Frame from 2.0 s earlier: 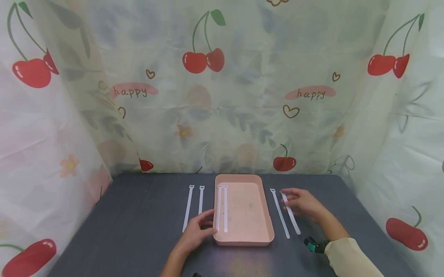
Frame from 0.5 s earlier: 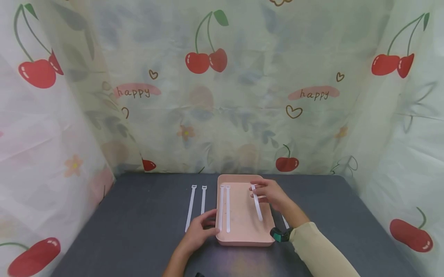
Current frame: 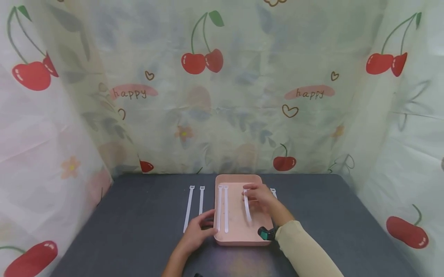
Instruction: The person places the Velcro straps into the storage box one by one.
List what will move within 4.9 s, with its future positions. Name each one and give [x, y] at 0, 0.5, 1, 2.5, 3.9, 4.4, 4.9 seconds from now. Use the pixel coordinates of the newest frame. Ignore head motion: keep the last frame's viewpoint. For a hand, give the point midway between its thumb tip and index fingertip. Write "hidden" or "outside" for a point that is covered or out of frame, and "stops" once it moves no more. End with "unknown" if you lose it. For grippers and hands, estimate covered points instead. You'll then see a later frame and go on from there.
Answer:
white Velcro strap: [247, 207] [244, 210] [241, 208] [234, 209] stops
right hand: [244, 188] [241, 193] [238, 195] [232, 195] [238, 194] [258, 193] [268, 195]

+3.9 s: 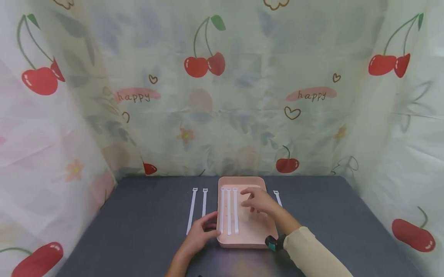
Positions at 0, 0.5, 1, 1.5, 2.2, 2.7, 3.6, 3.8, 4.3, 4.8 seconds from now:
white Velcro strap: [280, 202] [280, 202] [280, 202] [286, 216] [285, 216] [286, 218] [285, 218] [285, 216] [288, 209] [283, 201]
right hand: [240, 196] [261, 195] [271, 197] [276, 199] [279, 201] [278, 203] [272, 203] [273, 200] [273, 190] [270, 184]

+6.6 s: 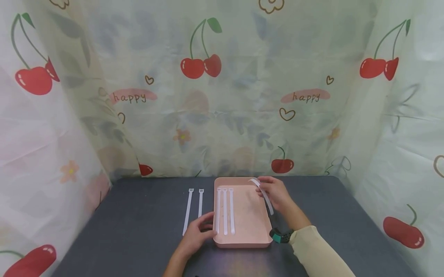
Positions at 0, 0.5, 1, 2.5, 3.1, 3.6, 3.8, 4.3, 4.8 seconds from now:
white Velcro strap: [265, 195] [257, 198] [253, 201] [244, 211] [243, 212] [241, 211] stops
right hand: [258, 179] [250, 182] [246, 184] [241, 201] [240, 202] [241, 200] [242, 199] [240, 198] [239, 196]

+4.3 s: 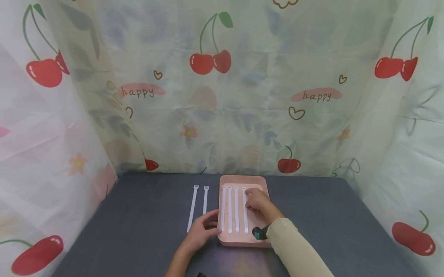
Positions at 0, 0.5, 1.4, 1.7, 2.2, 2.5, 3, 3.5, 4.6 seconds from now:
left hand: [221, 216] [221, 216] [221, 216] [222, 216] [221, 216] [221, 216] [221, 216] [221, 216] [212, 209]
right hand: [245, 196] [244, 195] [256, 190] [262, 191] [272, 197] [271, 202] [270, 210] stops

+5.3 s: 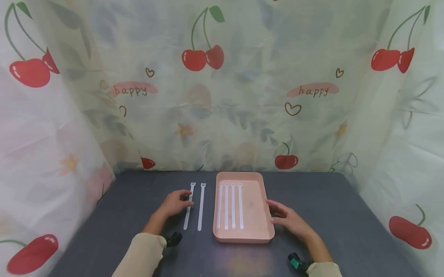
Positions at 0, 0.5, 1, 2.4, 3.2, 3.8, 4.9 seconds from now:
white Velcro strap: [189, 206] [189, 206] [190, 204] [190, 206] [192, 203] [206, 197] [236, 198]
left hand: [193, 197] [194, 198] [195, 198] [197, 193] [199, 188] [212, 182] [238, 185]

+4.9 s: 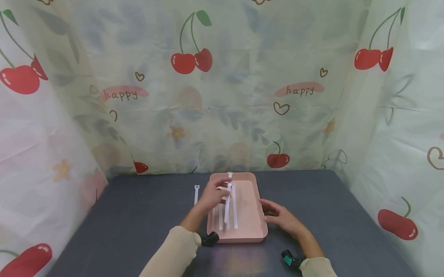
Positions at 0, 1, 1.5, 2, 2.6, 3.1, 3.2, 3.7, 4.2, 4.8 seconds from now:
white Velcro strap: [228, 198] [244, 208] [246, 211] [247, 213] [247, 211] [249, 208] [249, 208] [251, 207] stops
left hand: [231, 184] [245, 199] [246, 203] [245, 205] [248, 210] [249, 205] [249, 206] [251, 206] [253, 207] [250, 200]

